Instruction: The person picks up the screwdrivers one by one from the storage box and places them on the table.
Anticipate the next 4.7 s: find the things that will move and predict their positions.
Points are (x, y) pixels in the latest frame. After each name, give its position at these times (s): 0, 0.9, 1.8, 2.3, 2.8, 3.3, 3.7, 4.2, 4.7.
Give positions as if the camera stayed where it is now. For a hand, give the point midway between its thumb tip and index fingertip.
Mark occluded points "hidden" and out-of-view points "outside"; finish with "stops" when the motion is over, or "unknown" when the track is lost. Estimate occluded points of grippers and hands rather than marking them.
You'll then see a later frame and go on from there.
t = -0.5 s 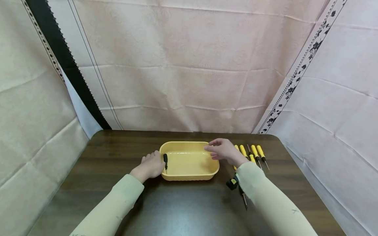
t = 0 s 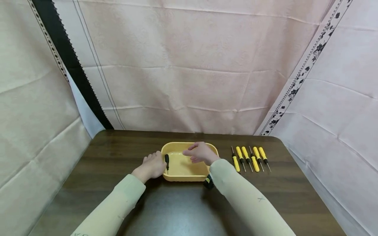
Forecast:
small black screwdriver: (167, 162) (167, 162) (195, 163) (195, 162) (194, 162) (195, 161) (211, 150) (240, 166) (250, 183)
left hand: (162, 160) (162, 161) (162, 159) (162, 160) (162, 160) (161, 160) (161, 159) (157, 154) (151, 159)
right hand: (185, 152) (168, 162) (194, 164) (194, 164) (194, 163) (196, 160) (209, 148) (238, 162) (249, 181)

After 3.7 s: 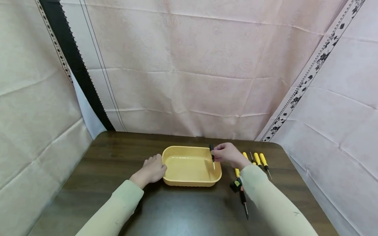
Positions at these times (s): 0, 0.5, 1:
small black screwdriver: (213, 155) (241, 173) (251, 190)
left hand: (162, 163) (158, 157) (152, 162)
right hand: (210, 153) (239, 168) (249, 188)

